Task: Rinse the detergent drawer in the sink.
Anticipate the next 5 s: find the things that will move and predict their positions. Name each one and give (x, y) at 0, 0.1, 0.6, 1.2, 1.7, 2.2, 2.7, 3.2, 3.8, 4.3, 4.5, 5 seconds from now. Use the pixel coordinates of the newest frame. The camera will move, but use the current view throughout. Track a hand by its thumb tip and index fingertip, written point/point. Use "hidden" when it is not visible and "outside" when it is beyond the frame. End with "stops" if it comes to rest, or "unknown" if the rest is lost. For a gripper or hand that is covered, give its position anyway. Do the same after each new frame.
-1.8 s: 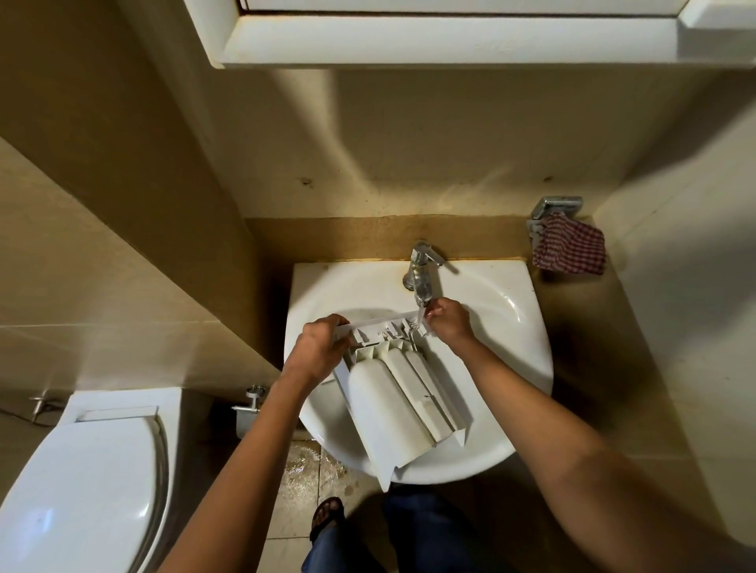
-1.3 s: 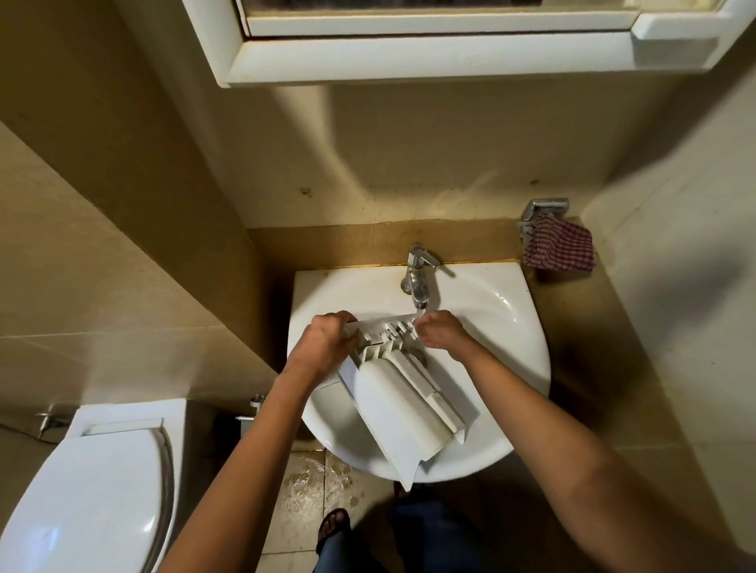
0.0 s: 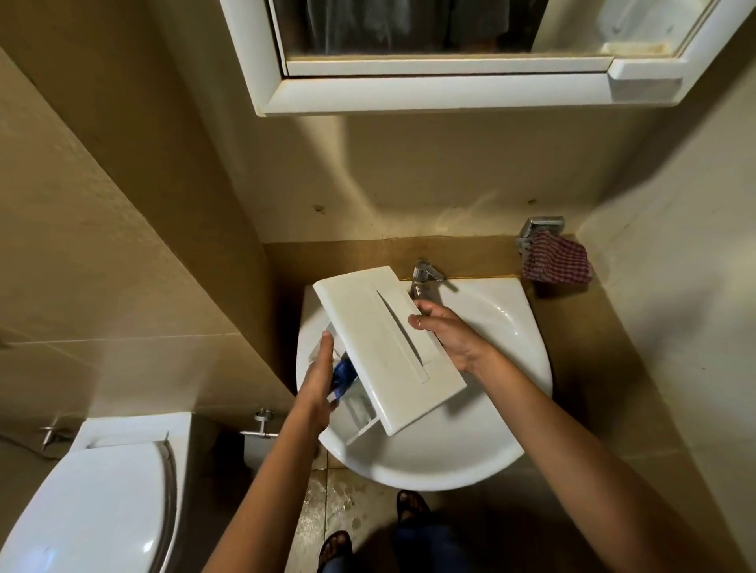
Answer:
white detergent drawer with blue insert: (376, 360) (379, 359) (405, 352) (383, 393) (382, 416) (377, 411) (376, 410) (368, 400) (348, 402) (357, 416) (365, 418) (377, 420)
left hand: (328, 327)/(343, 359) (345, 330)/(334, 352) (384, 360)/(341, 307) (337, 366)/(342, 377) (338, 394)/(343, 395) (340, 388)/(341, 397) (339, 384)/(330, 394) (327, 376)/(320, 382) (296, 386)/(286, 400) (310, 396)/(299, 398) (319, 396)/(300, 407) (349, 388)/(345, 409)
right hand: (407, 323)/(399, 307) (415, 323)/(405, 310) (432, 312)/(420, 297) (401, 326)/(390, 335) (422, 332)/(417, 333) (395, 329)/(379, 328) (380, 330)/(367, 329) (375, 330)/(354, 313) (427, 344)/(420, 349) (415, 333)/(412, 329) (394, 344)/(372, 344) (386, 341)/(392, 341)

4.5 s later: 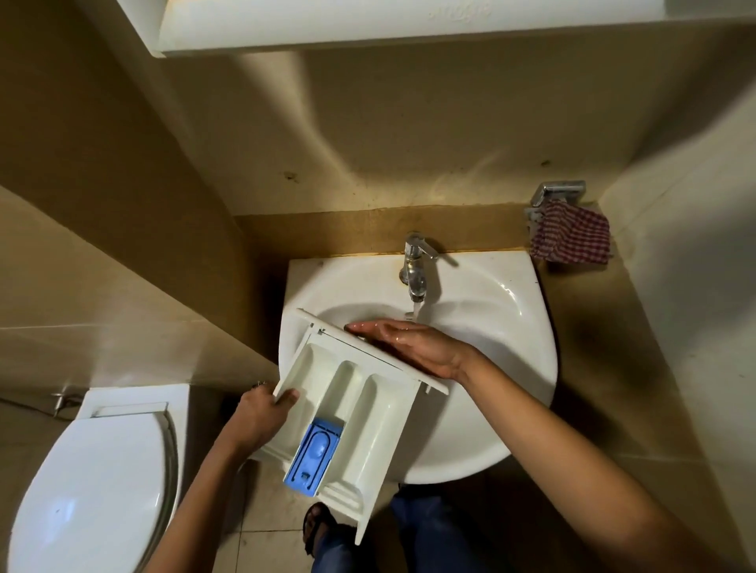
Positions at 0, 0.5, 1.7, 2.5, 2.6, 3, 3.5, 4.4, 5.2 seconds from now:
white detergent drawer with blue insert: (346, 409) (357, 414) (420, 369) (416, 376) (414, 376) (399, 374) (373, 363) (372, 353) (377, 362)
left hand: (295, 386)/(277, 396) (324, 381)/(322, 402) (389, 345)/(384, 336) (381, 350)/(383, 337) (377, 349)/(378, 335) (362, 345)/(364, 335) (326, 345)/(325, 340) (331, 348)/(314, 356) (332, 366)/(318, 368)
right hand: (376, 333)/(353, 332) (369, 328)/(377, 326) (417, 323)/(430, 332) (427, 330)/(400, 315) (433, 344)/(411, 329) (424, 345)/(400, 330) (445, 346)/(425, 334) (410, 310)/(409, 309) (418, 330)/(415, 312)

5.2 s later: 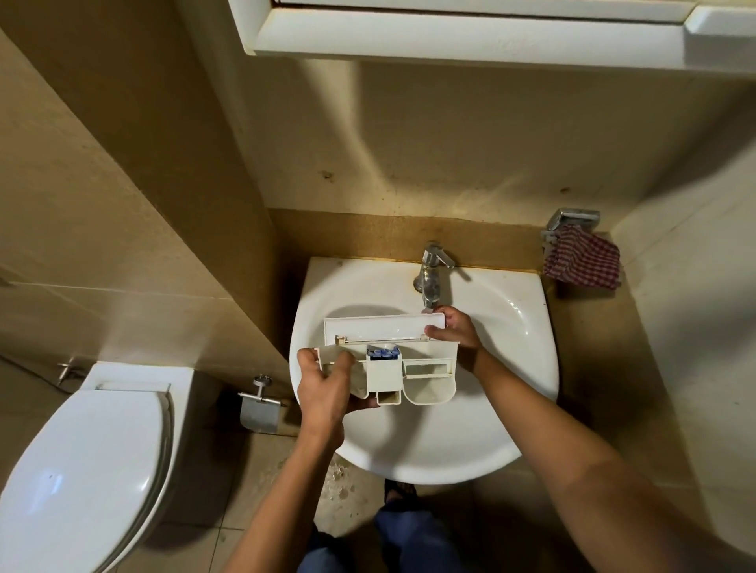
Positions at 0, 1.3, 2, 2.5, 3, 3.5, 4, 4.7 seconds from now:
white detergent drawer with blue insert: (387, 358) (411, 359) (400, 366) (399, 360) (392, 358) (392, 361) (389, 369) (390, 367)
left hand: (348, 352)/(335, 352) (390, 384)/(386, 416) (381, 399)/(383, 423) (374, 388)/(379, 407) (366, 377)/(371, 411) (366, 378)/(368, 404) (346, 342)/(377, 367) (358, 351)/(364, 356)
right hand: (427, 335)/(426, 317) (436, 313)/(434, 316) (420, 315)/(420, 319) (428, 313)/(427, 317) (431, 318)/(422, 314) (427, 324)/(432, 336) (421, 321)/(428, 336) (412, 326)/(421, 320)

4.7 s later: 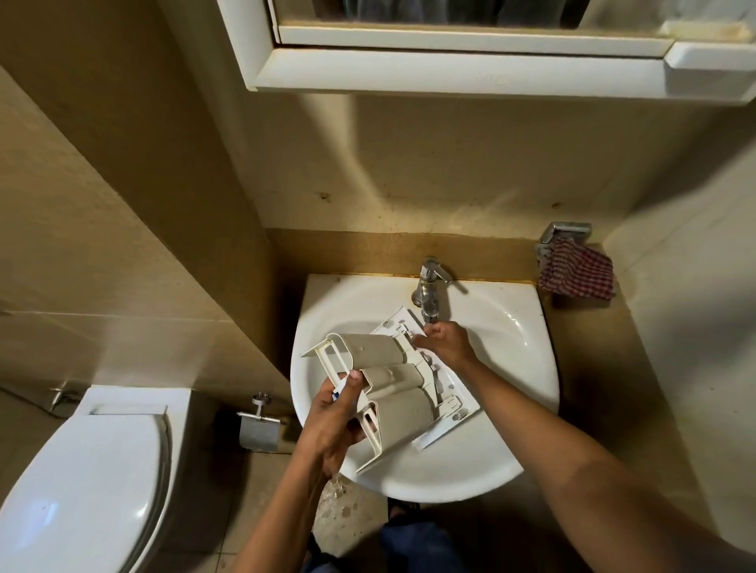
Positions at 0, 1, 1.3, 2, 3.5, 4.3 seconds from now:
white detergent drawer with blue insert: (392, 384) (374, 365) (374, 361) (376, 362) (381, 360) (369, 362)
left hand: (361, 370)/(367, 375) (348, 377)/(351, 377) (357, 379)/(354, 372) (380, 377)/(369, 377) (387, 368)/(377, 361) (376, 373)/(364, 363)
right hand: (412, 341)/(421, 334) (418, 342)/(418, 337) (424, 330)/(418, 325) (425, 339)/(427, 330) (426, 341)/(429, 336) (413, 347)/(418, 349)

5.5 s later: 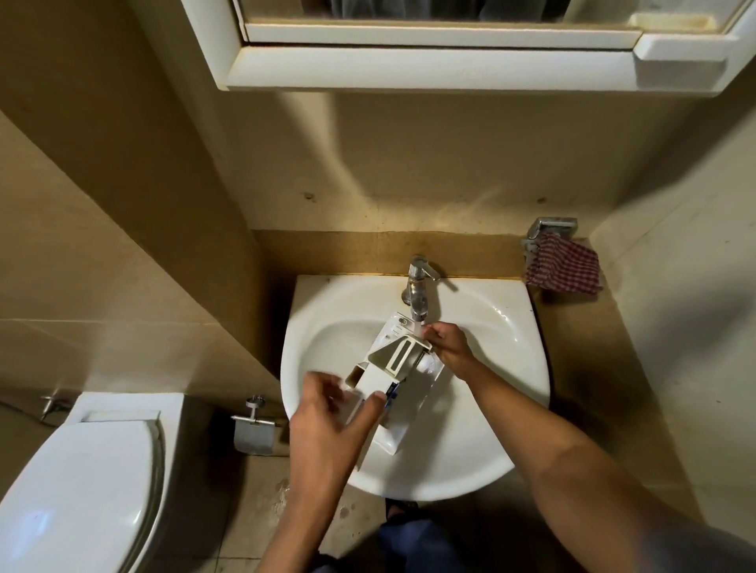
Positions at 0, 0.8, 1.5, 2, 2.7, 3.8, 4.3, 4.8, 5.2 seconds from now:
white detergent drawer with blue insert: (393, 378) (394, 379) (402, 376) (405, 378) (408, 382) (388, 386) (396, 404) (405, 378) (422, 371)
left hand: (382, 394)/(347, 386) (415, 392)/(378, 374) (418, 375)/(382, 369) (428, 376)/(392, 375) (403, 367)/(374, 381) (365, 395)/(355, 403) (362, 389)/(355, 409) (360, 350)/(359, 372) (375, 339)/(383, 359)
right hand: (422, 335)/(420, 338) (418, 336)/(410, 331) (422, 332)/(428, 325) (421, 320)/(427, 324) (417, 344)/(423, 323) (415, 343)/(420, 341) (435, 346)/(442, 350) (459, 344)/(465, 350) (480, 350)/(487, 358)

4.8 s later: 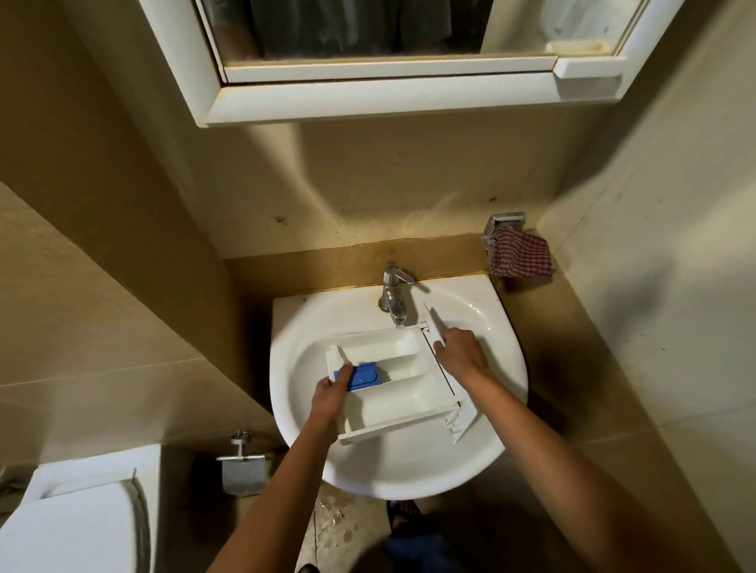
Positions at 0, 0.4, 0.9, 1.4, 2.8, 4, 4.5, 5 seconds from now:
white detergent drawer with blue insert: (396, 382) (410, 372) (419, 365) (394, 368) (396, 376) (393, 360) (409, 347) (422, 377)
left hand: (349, 362)/(350, 384) (361, 349)/(371, 368) (373, 342)/(371, 341) (352, 341)/(343, 342) (350, 369)/(339, 346) (351, 399)/(340, 368) (376, 411)/(362, 390) (375, 398)/(371, 390)
right hand: (440, 340)/(446, 345) (460, 342)/(467, 349) (472, 343)/(481, 352) (447, 356)/(456, 365) (458, 371)/(461, 373) (456, 369)/(458, 354) (447, 339)/(437, 315) (464, 327)/(463, 310)

